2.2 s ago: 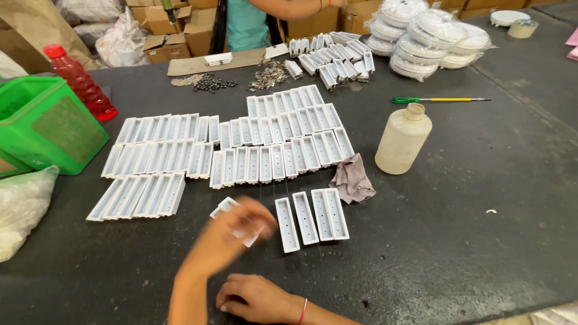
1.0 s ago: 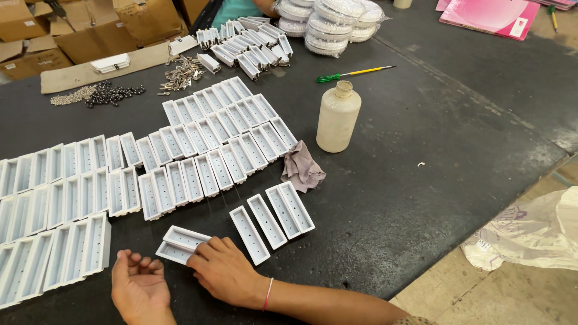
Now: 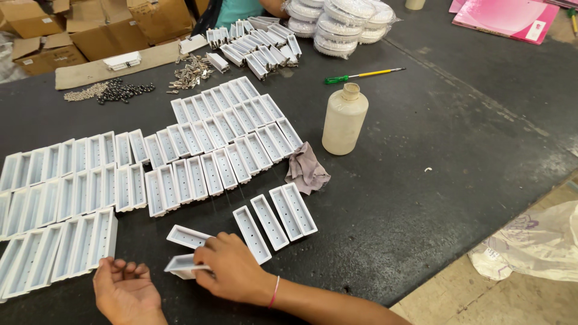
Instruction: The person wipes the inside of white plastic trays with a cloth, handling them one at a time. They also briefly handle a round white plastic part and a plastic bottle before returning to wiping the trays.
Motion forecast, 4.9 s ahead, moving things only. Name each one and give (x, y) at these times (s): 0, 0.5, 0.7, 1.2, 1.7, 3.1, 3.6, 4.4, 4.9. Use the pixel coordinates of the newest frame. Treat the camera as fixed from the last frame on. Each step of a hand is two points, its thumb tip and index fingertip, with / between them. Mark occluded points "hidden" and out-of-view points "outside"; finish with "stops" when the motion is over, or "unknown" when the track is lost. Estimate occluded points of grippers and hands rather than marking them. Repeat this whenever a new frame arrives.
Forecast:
white rectangular plastic tray: (191, 265) (209, 209) (196, 217) (182, 232) (154, 248) (145, 254) (143, 254) (143, 255) (148, 255)
grayish-mauve cloth: (307, 169) (307, 169) (307, 169) (307, 169) (307, 169) (298, 180) (297, 178) (310, 174) (364, 174)
left hand: (100, 264)/(110, 264) (161, 227)/(177, 215) (169, 225)/(184, 212) (155, 235)/(179, 219) (126, 248)/(154, 234) (113, 261)/(132, 241) (113, 260)/(132, 239) (112, 260)/(131, 239) (117, 258)/(134, 239)
right hand: (198, 274)/(201, 265) (221, 215)/(221, 214) (211, 233)/(215, 222) (190, 265)/(195, 243) (258, 181)/(257, 168) (280, 178)/(295, 165) (297, 164)/(306, 162) (306, 160)/(312, 159) (383, 155)/(368, 148)

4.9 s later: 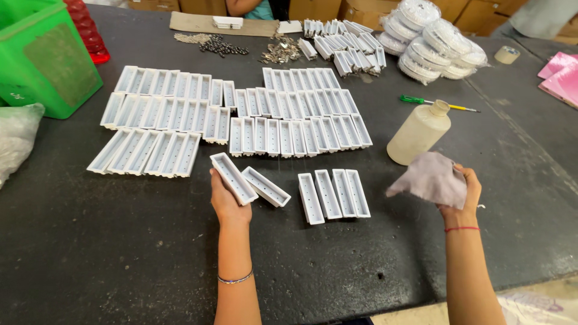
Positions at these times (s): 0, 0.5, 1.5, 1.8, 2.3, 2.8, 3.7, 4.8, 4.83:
white rectangular plastic tray: (234, 179) (262, 178) (309, 195) (309, 197) (306, 196) (296, 207) (312, 210) (309, 216) (308, 216)
grayish-mauve cloth: (432, 180) (408, 174) (328, 181) (327, 185) (323, 183) (350, 213) (346, 200) (375, 175) (368, 177)
left hand: (211, 172)/(222, 163) (239, 160)/(263, 157) (304, 167)/(318, 176) (303, 169)/(319, 178) (301, 168)/(315, 179) (302, 176)/(317, 189) (312, 180)/(329, 192) stops
right hand: (455, 168)/(442, 159) (436, 165)/(426, 157) (337, 167)/(336, 159) (330, 170)/(329, 159) (332, 174)/(330, 165) (365, 198)/(359, 181) outside (375, 178)/(382, 170) (373, 179)/(380, 170)

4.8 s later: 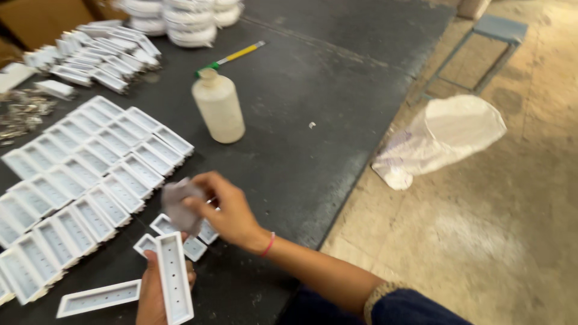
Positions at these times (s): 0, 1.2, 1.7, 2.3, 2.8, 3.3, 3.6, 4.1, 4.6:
white rectangular plastic tray: (174, 278) (146, 276) (132, 281) (136, 276) (178, 274) (137, 275) hidden hidden hidden
grayish-mauve cloth: (182, 205) (267, 170) (267, 170) (252, 168) (247, 154) (125, 247) (155, 234) stops
left hand: (143, 251)/(185, 235) (131, 259)/(132, 246) (103, 273)/(112, 256) (117, 254)/(135, 243) (158, 239)/(186, 233) (119, 266)/(110, 246) (151, 236)/(158, 220) unknown
right hand: (188, 202)/(194, 184) (307, 208)/(310, 195) (289, 155)/(290, 151) (244, 172)/(255, 147) (248, 157)/(249, 143) (145, 258)/(137, 236) (169, 248)/(163, 225) (172, 245)/(164, 237) (174, 236)/(165, 234)

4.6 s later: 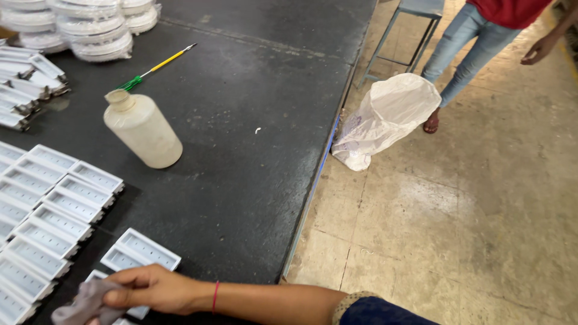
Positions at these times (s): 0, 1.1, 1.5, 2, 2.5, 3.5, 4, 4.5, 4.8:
grayish-mauve cloth: (88, 304) (115, 276) (111, 38) hidden hidden hidden hidden (150, 63) (150, 152)
translucent off-white plastic bottle: (144, 130) (144, 130) (144, 130) (152, 132) (193, 124) (203, 115) (192, 129) (196, 121) (196, 121)
left hand: (86, 308)/(74, 308) (113, 295)/(136, 286) outside outside outside outside outside outside outside/(58, 317)
right hand: (114, 295)/(103, 295) (121, 257)/(101, 264) (109, 58)/(106, 49) (120, 98)/(133, 87) (207, 73)/(220, 91) (238, 75)/(237, 92) (160, 90)/(181, 82) (150, 26)/(156, 66) (155, 114)/(137, 147)

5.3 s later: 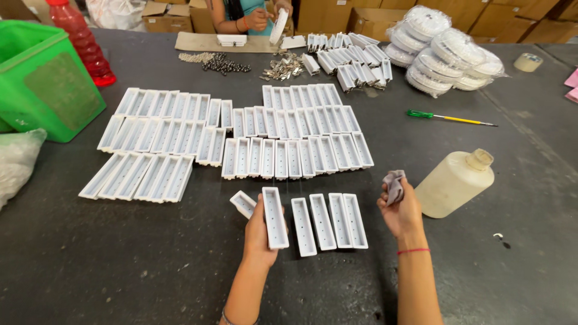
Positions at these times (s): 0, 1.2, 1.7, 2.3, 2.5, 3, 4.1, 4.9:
grayish-mauve cloth: (394, 186) (317, 203) (318, 201) (324, 198) (330, 195) (328, 194) (329, 194) (323, 197)
right hand: (406, 179)/(390, 175) (323, 199)/(315, 183) (325, 198)/(319, 186) (330, 196)/(322, 185) (334, 194)/(327, 183) (337, 196)/(328, 181) (337, 194)/(330, 179) (330, 198)/(325, 180)

